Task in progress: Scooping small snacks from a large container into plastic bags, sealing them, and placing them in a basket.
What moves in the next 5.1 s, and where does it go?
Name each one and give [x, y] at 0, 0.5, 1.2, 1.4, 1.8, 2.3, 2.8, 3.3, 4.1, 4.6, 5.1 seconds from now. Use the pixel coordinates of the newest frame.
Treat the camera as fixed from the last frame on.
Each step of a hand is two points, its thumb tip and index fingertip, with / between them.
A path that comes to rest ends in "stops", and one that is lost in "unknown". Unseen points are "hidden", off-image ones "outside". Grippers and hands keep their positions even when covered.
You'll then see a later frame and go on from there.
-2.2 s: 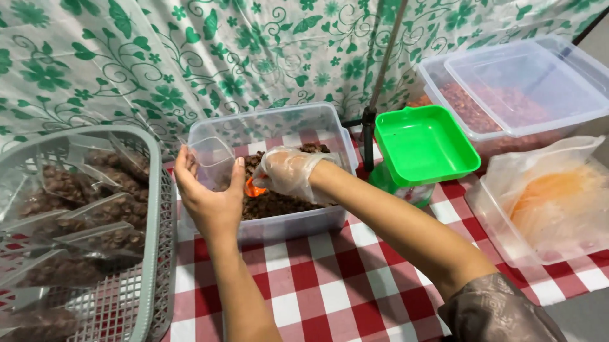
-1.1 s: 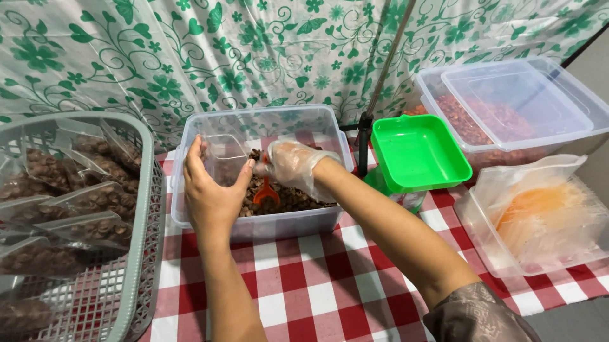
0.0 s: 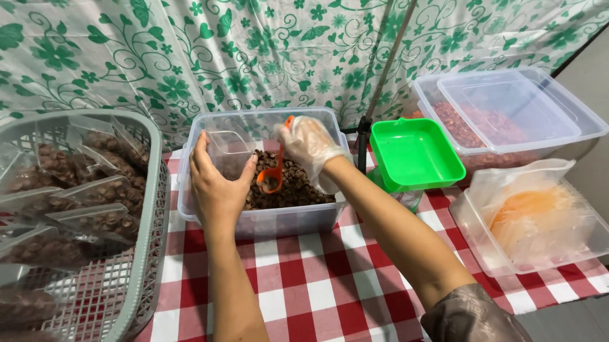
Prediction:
orange plastic scoop: [275, 171] [299, 129] [276, 127] [261, 134] [250, 120] [294, 168] [292, 179] [295, 185] stops
clear plastic zip bag: [231, 156] [244, 161] [248, 162] [247, 163] [237, 160] [240, 159] stops
left hand: [253, 162]/[203, 134] [262, 172]/[224, 137] [267, 176]/[230, 139] [266, 173]/[227, 141] [259, 162]/[215, 144] [262, 167]/[215, 141] [265, 167]/[219, 141] stops
right hand: [277, 126]/[286, 147] [319, 96]/[320, 119] [307, 94]/[304, 107] [271, 116]/[276, 124] [280, 133]/[275, 119] [293, 162]/[294, 166] [291, 179]/[293, 179] stops

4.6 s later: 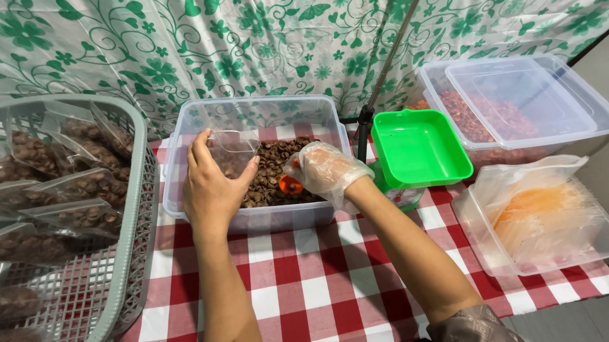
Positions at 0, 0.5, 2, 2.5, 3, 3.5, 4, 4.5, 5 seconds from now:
orange plastic scoop: [290, 182] [292, 183] [288, 189] [290, 153] [281, 119] [228, 129] [286, 161] [269, 177] [278, 192]
left hand: [256, 162]/[209, 132] [256, 162]/[209, 132] [258, 164]/[209, 132] [252, 166]/[208, 129] [256, 170]/[221, 132] [254, 161]/[207, 135] [248, 157]/[194, 133] [250, 159]/[198, 132] [253, 160]/[200, 131]
right hand: [286, 171]/[291, 173] [287, 170]/[292, 171] [285, 156]/[300, 172] [313, 117]/[308, 133] [317, 85]/[312, 100] [235, 128]/[232, 132] [287, 157]/[288, 156] [273, 180]/[273, 175] [276, 178]/[287, 183]

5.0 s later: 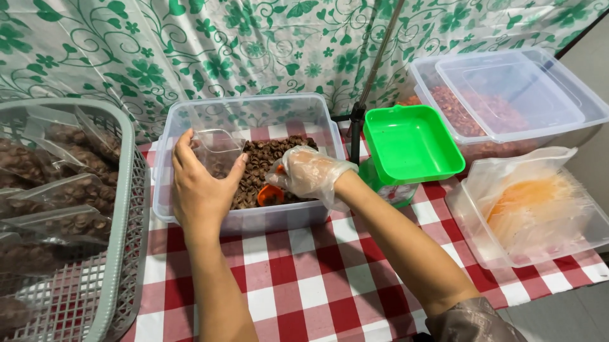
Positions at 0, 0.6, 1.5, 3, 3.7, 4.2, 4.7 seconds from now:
right hand: [269, 178]/[281, 182] [266, 174]/[280, 186] [268, 169]/[285, 181] [272, 168]/[286, 174] [261, 164]/[280, 181] [266, 164]/[286, 180] [262, 167]/[278, 185]

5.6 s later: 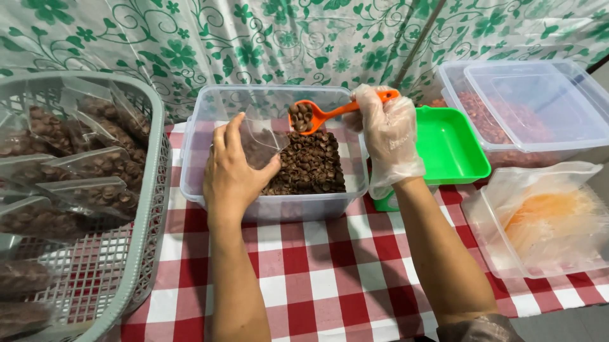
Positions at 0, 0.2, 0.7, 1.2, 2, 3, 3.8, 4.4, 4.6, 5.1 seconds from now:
orange plastic scoop: [321, 116] [304, 110] [267, 119] [272, 120] [304, 148] [303, 175] [303, 174] [300, 176] [301, 171] [301, 176]
clear plastic zip bag: [260, 143] [263, 144] [253, 141] stops
left hand: [275, 164]/[241, 117] [279, 165]/[246, 119] [279, 150]/[230, 121] [277, 146]/[231, 120] [274, 147]/[224, 119] stops
right hand: [352, 92]/[345, 106] [341, 84]/[331, 98] [293, 118]/[286, 123] [307, 126]/[307, 123] [303, 152]/[304, 149] [303, 165]/[304, 167] stops

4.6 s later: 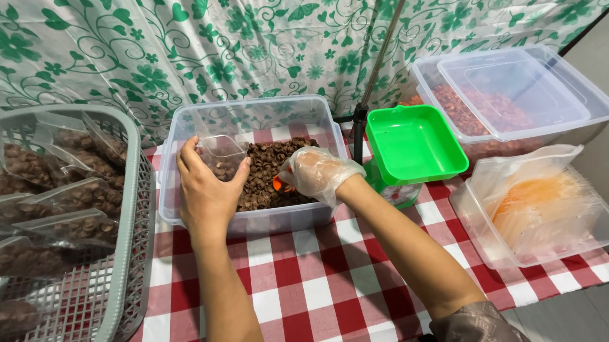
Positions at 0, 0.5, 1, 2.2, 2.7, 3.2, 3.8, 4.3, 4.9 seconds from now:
orange plastic scoop: [281, 182] [281, 188] [282, 188] [280, 190] [277, 194] [281, 191] [283, 164] [274, 121] [241, 128]
clear plastic zip bag: [222, 158] [222, 157] [222, 158] [222, 157] [222, 158] [225, 158] [223, 157] [234, 160] [232, 162]
left hand: [249, 162]/[196, 140] [248, 163]/[195, 140] [248, 164]/[196, 141] [248, 163]/[196, 140] [250, 164]/[197, 141] [250, 165]/[198, 139] [248, 164]/[196, 137] [253, 173]/[210, 138] [253, 170]/[211, 141]
right hand: [279, 176]/[280, 177] [280, 178]/[284, 180] [282, 178]/[284, 180] [282, 183]/[285, 184] [277, 184]/[281, 181] [275, 174]/[288, 185] [291, 128]/[296, 147] [310, 94]/[299, 105] [251, 124]/[250, 134]

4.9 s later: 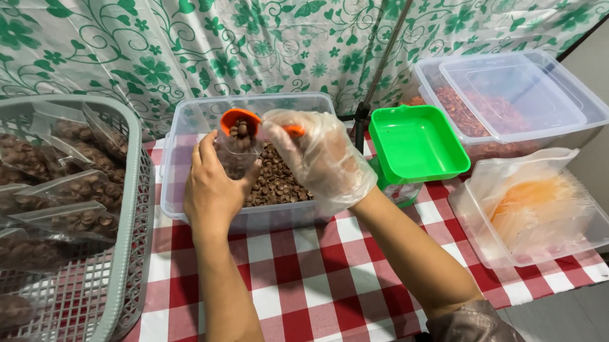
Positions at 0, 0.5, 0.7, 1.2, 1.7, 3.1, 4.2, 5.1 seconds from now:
orange plastic scoop: [252, 122] [279, 121] [289, 176] [294, 190] [292, 186] [286, 175] [284, 184] [281, 192]
clear plastic zip bag: [237, 157] [233, 153] [223, 150] [220, 149] [224, 153] stops
left hand: [258, 165]/[215, 135] [257, 162]/[205, 133] [249, 156]/[196, 130] [247, 154]/[191, 126] [251, 158]/[198, 129] stops
right hand: [263, 117]/[260, 128] [291, 134]/[285, 128] [293, 169]/[294, 168] [290, 173]/[305, 185] [289, 169]/[297, 177] [285, 165]/[293, 174] [282, 175]/[285, 179] [279, 182]/[284, 184]

